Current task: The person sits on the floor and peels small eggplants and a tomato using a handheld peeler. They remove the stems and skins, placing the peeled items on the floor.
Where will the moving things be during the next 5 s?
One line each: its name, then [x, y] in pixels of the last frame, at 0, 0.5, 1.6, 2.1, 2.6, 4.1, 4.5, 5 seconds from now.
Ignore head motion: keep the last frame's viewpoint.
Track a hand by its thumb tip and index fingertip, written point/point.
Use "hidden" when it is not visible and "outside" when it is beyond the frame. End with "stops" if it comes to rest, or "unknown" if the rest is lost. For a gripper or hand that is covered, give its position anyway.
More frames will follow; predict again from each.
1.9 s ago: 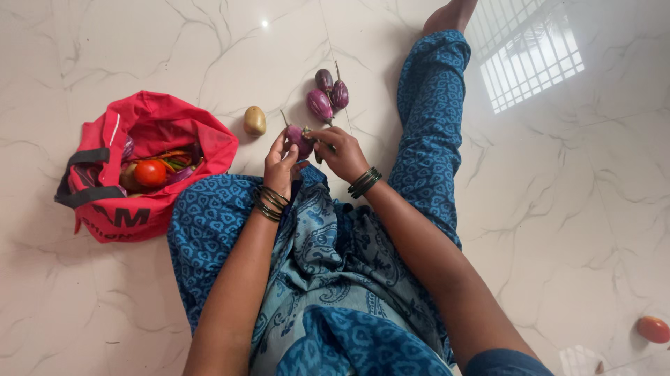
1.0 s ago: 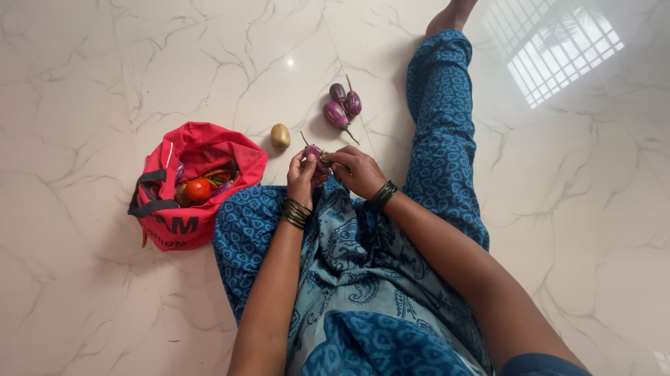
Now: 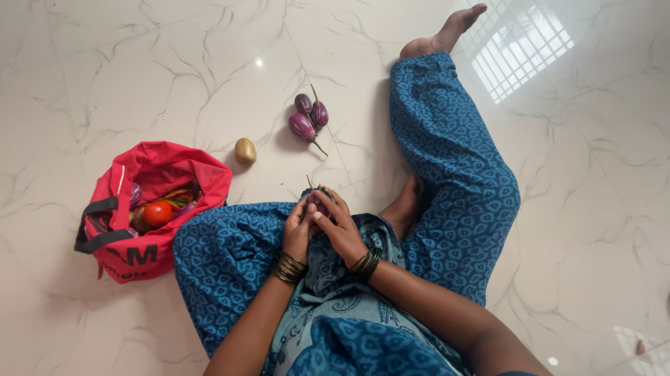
small purple eggplant: [314, 200] [303, 192] [289, 195] [309, 194] [288, 195] [296, 200] [280, 199] [292, 193]
handheld peeler: [325, 192] [316, 189] [298, 183] [313, 181] [298, 189] [303, 181] [294, 191] [303, 182]
left hand: [310, 206]/[313, 195] [300, 197]/[303, 186] [283, 201]/[284, 192] [303, 201]/[307, 192] [282, 201]/[288, 191] [287, 198]/[294, 190] [273, 202]/[274, 193] [289, 201]/[285, 188]
right hand: [317, 213]/[316, 191] [307, 217]/[309, 188] [297, 206]/[298, 183] [311, 199]/[312, 180] [301, 209]/[298, 189] [312, 195]/[301, 181] [301, 213]/[294, 192] [310, 196]/[300, 179]

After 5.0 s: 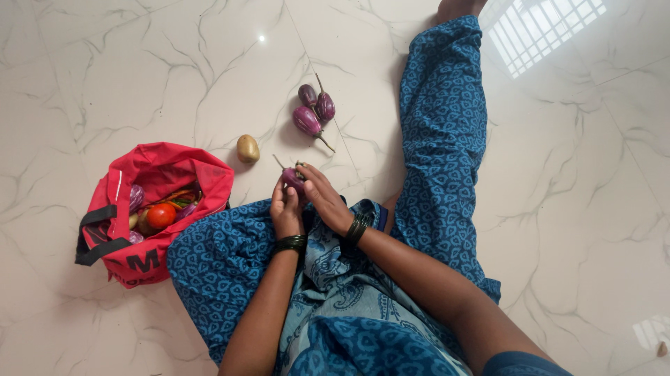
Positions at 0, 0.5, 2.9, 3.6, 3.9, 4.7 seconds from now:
small purple eggplant: [292, 180] [297, 183] [301, 190] [300, 190] [299, 189] [294, 190]
handheld peeler: [300, 169] [299, 173] [312, 181] [312, 181] [311, 181] [296, 181]

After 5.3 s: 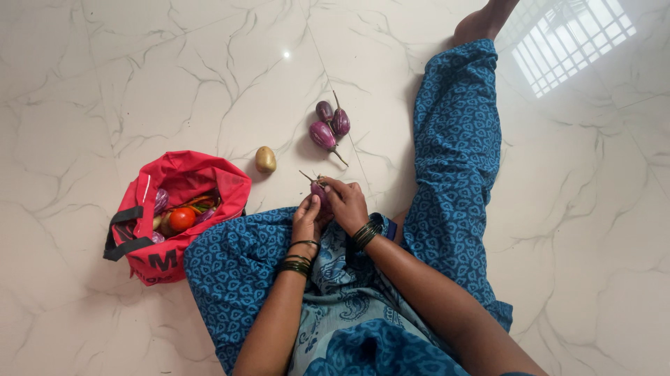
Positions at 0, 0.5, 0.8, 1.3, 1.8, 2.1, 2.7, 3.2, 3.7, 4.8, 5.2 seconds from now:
small purple eggplant: [318, 193] [305, 188] [322, 195] [305, 190] [309, 189] [302, 193] [304, 187] [314, 186] [296, 184] [313, 185] [297, 187]
handheld peeler: [322, 183] [312, 190] [324, 181] [309, 190] [312, 181] [305, 189] [310, 177] [316, 174] [304, 184] [313, 172] [307, 181]
left hand: [314, 196]/[321, 190] [299, 191]/[305, 185] [314, 193]/[318, 185] [296, 195]/[305, 189] [303, 194]/[310, 187] [299, 194]/[303, 186] [301, 194]/[304, 183] [308, 190]/[315, 183] [293, 193]/[297, 185] [309, 189]/[311, 180] [296, 192]/[294, 182]
right hand: [327, 189]/[324, 178] [316, 205]/[312, 195] [329, 184]/[326, 177] [312, 206]/[308, 197] [317, 191]/[314, 184] [306, 209]/[304, 194] [313, 195]/[311, 179] [319, 192]/[316, 175] [307, 209]/[304, 190] [320, 185]/[316, 172] [312, 199]/[309, 184]

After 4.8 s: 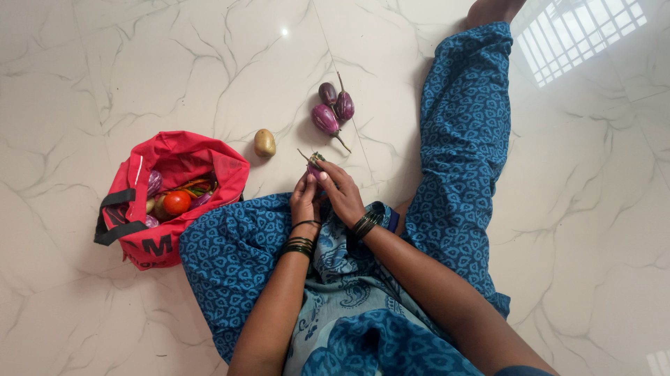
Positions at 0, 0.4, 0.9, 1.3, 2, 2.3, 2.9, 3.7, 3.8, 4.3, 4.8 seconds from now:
small purple eggplant: [314, 173] [297, 174] [314, 172] [295, 174] [297, 174] [314, 177] [313, 170] [313, 173] [320, 176] [309, 180] [311, 178]
handheld peeler: [316, 161] [309, 170] [318, 159] [304, 173] [305, 173] [319, 166] [319, 161] [318, 160] [323, 160] [311, 170] [325, 172]
left hand: [309, 178]/[312, 168] [296, 180]/[294, 170] [312, 176]/[314, 167] [296, 181]/[300, 173] [296, 180]/[302, 170] [307, 181]/[311, 174] [306, 176]/[316, 170] [309, 179]/[313, 173] [316, 183]/[319, 175] [300, 186]/[310, 178] [304, 184]/[304, 176]
right hand: [322, 175]/[319, 161] [313, 188]/[311, 173] [324, 172]/[319, 159] [307, 196]/[303, 178] [305, 201]/[305, 176] [315, 187]/[321, 162] [313, 190]/[320, 163] [316, 187]/[321, 161] [324, 182]/[328, 161] [310, 202]/[315, 172] [320, 189]/[326, 168]

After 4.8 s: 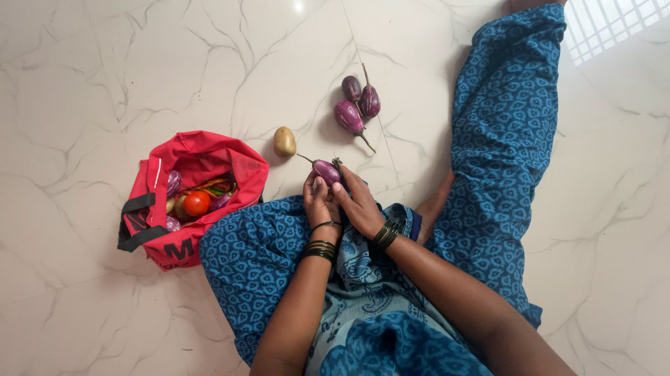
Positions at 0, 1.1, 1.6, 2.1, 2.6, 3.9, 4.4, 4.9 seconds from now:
handheld peeler: [339, 168] [329, 166] [326, 176] [338, 166] [341, 166] [329, 172] [338, 164] [338, 161]
left hand: [318, 179]/[319, 169] [310, 176]/[317, 169] [308, 178]/[313, 168] [319, 178]/[320, 170] [321, 175]/[328, 170] [315, 175]/[320, 167] [323, 173]/[321, 166] [327, 170]/[330, 162]
right hand: [335, 186]/[340, 163] [326, 195]/[332, 167] [325, 202]/[327, 176] [333, 190]/[341, 163] [335, 187]/[342, 161] [330, 192]/[330, 172] [339, 176]/[337, 163] [341, 173]/[338, 159]

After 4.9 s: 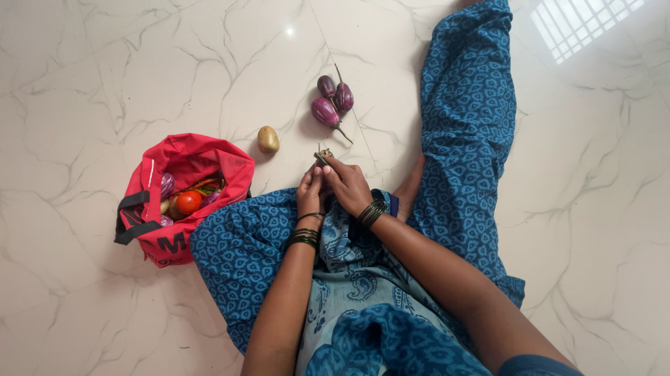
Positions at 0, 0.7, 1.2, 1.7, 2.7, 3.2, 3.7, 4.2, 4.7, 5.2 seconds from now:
small purple eggplant: [320, 167] [312, 168] [303, 168] [316, 174] [303, 167] [312, 171] [328, 177] [320, 178] [305, 173] [312, 174]
handheld peeler: [323, 158] [316, 160] [311, 169] [318, 160] [313, 172] [320, 163] [325, 160] [320, 165] [314, 175] [320, 170]
left hand: [316, 170]/[320, 163] [310, 172]/[313, 162] [300, 174]/[303, 165] [306, 173]/[308, 165] [294, 175]/[304, 170] [308, 175]/[308, 167] [317, 172]/[325, 168] [312, 174]/[317, 166] [299, 173]/[305, 168] [304, 177]/[308, 170]
right hand: [326, 169]/[324, 157] [317, 179]/[319, 156] [320, 181]/[313, 169] [326, 170]/[324, 161] [319, 185]/[316, 172] [328, 171]/[325, 161] [334, 165]/[332, 158] [329, 171]/[325, 163] [323, 183]/[316, 175] [328, 177]/[324, 166]

